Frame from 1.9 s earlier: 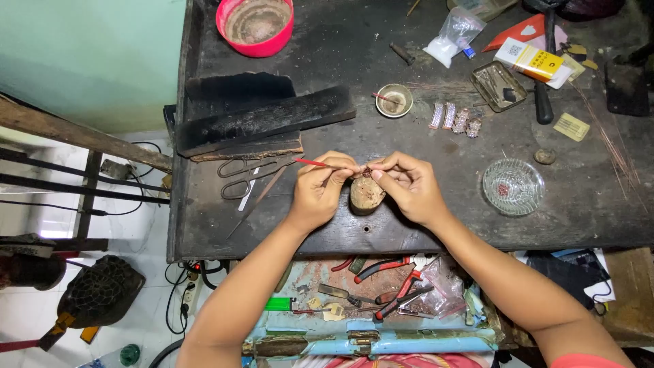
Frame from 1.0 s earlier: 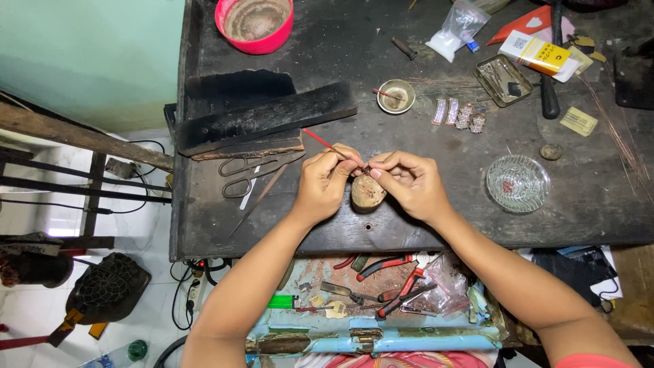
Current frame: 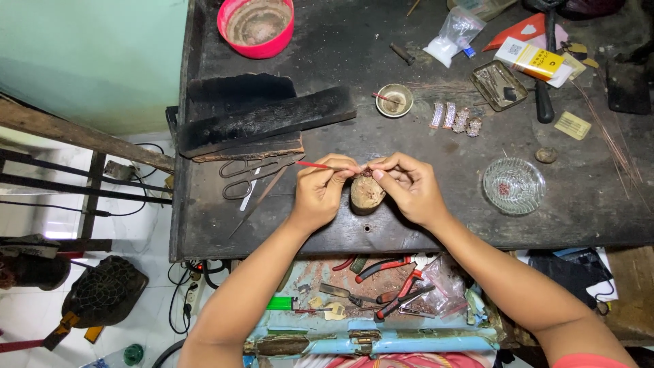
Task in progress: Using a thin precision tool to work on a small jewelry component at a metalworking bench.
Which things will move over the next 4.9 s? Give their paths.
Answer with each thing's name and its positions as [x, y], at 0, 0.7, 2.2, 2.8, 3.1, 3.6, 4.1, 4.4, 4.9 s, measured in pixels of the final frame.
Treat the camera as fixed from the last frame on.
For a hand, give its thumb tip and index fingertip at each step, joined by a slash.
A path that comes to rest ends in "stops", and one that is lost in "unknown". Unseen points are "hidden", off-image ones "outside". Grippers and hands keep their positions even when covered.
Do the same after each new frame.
thin red-handled needle file: [328, 168] [330, 155] [335, 152] [331, 168] [331, 172] [323, 161] [331, 152] stops

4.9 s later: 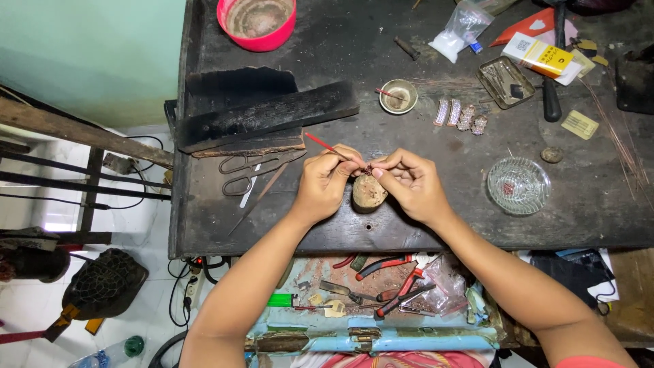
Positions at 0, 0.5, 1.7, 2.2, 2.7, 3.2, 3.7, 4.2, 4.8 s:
thin red-handled needle file: [334, 151] [332, 167] [334, 148] [339, 165] [337, 171] [329, 159] [333, 149] [337, 162] [335, 165]
right hand: [376, 170]/[380, 169] [376, 171]/[381, 171] [376, 171]/[378, 164] [376, 171]/[380, 167] [376, 171]/[380, 167] [377, 168]/[379, 155] [375, 170]/[378, 165] [377, 169]/[382, 167] [379, 168]/[379, 163]

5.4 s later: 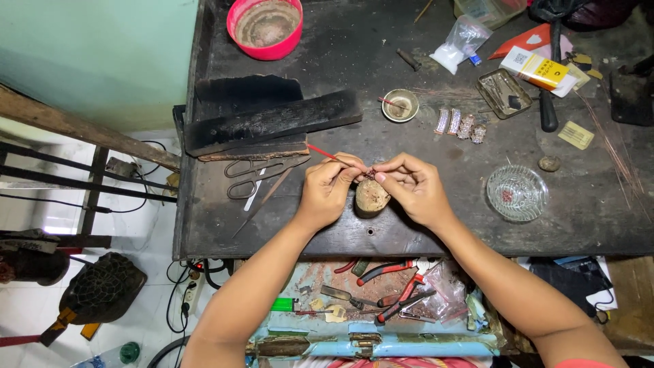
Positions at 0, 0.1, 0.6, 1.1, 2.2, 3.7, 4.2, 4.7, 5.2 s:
thin red-handled needle file: [336, 159] [337, 158] [339, 166] [340, 181] [338, 158] [341, 179] [333, 162] [336, 157] [338, 164]
right hand: [379, 177]/[378, 170] [378, 177]/[380, 169] [379, 176]/[382, 174] [379, 176]/[381, 173] [378, 175]/[377, 163] [377, 174]/[374, 157] [380, 176]/[375, 163] stops

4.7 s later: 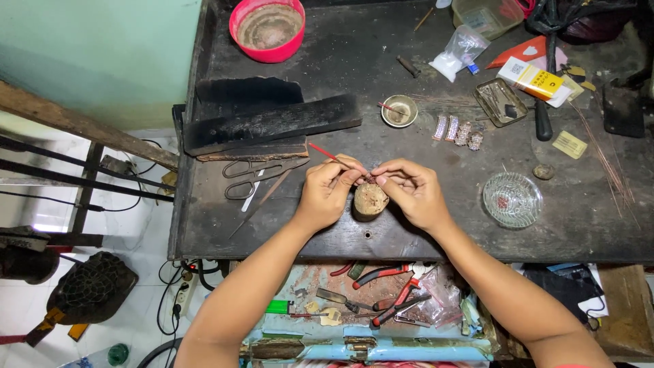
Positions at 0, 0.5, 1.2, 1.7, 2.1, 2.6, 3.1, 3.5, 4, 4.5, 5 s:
thin red-handled needle file: [336, 159] [338, 167] [336, 158] [338, 154] [338, 167] [337, 171] [336, 154] [339, 158] [340, 159] [341, 163] [343, 172]

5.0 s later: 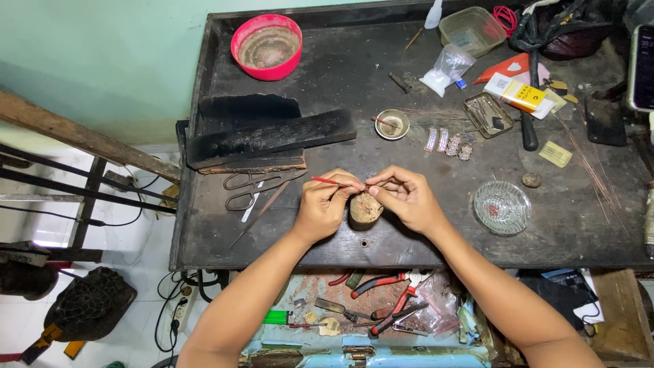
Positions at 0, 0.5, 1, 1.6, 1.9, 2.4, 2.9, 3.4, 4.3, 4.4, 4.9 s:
thin red-handled needle file: [338, 183] [339, 186] [325, 184] [314, 193] [321, 226] [341, 253] [343, 253] [345, 257] [341, 259] [343, 257] [349, 255]
small copper jewelry piece: [366, 187] [366, 187] [366, 187] [364, 179] [371, 189] [382, 198] [379, 200] [375, 209] [378, 207] stops
left hand: [356, 181]/[362, 190] [357, 182]/[362, 191] [345, 179]/[354, 180] [334, 179]/[341, 175] [342, 197]/[343, 187] [358, 241]/[355, 230] [362, 235]/[357, 230] [362, 236]/[357, 239] [360, 240]/[359, 237] [360, 239]/[359, 234] [364, 236]/[365, 229]
right hand: [371, 191]/[370, 181] [371, 190]/[369, 182] [371, 190]/[370, 170] [365, 186]/[368, 173] [376, 195]/[381, 180] [385, 206]/[392, 193] [383, 206]/[389, 194] [379, 209]/[381, 203] [385, 209]/[390, 201] [389, 206]/[387, 201] [380, 209]/[388, 200]

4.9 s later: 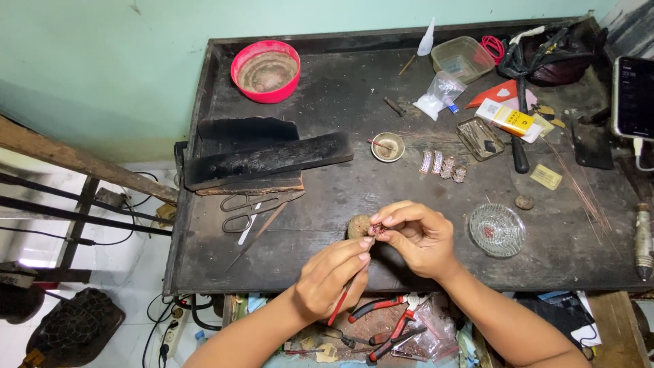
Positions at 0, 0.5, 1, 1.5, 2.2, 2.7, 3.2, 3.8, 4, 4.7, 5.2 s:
thin red-handled needle file: [349, 283] [346, 290] [345, 290] [352, 293] [350, 291] [351, 288] [349, 286] [350, 284] [350, 285] [350, 291] [353, 299]
left hand: [364, 263]/[366, 257] [367, 265]/[362, 267] [362, 267]/[357, 273] [366, 273]/[363, 275] [365, 270]/[361, 272] [366, 268]/[361, 269] [364, 266]/[361, 267] [364, 263]/[361, 264] [364, 263]/[358, 269] [363, 267]/[361, 274] [369, 277]/[363, 280]

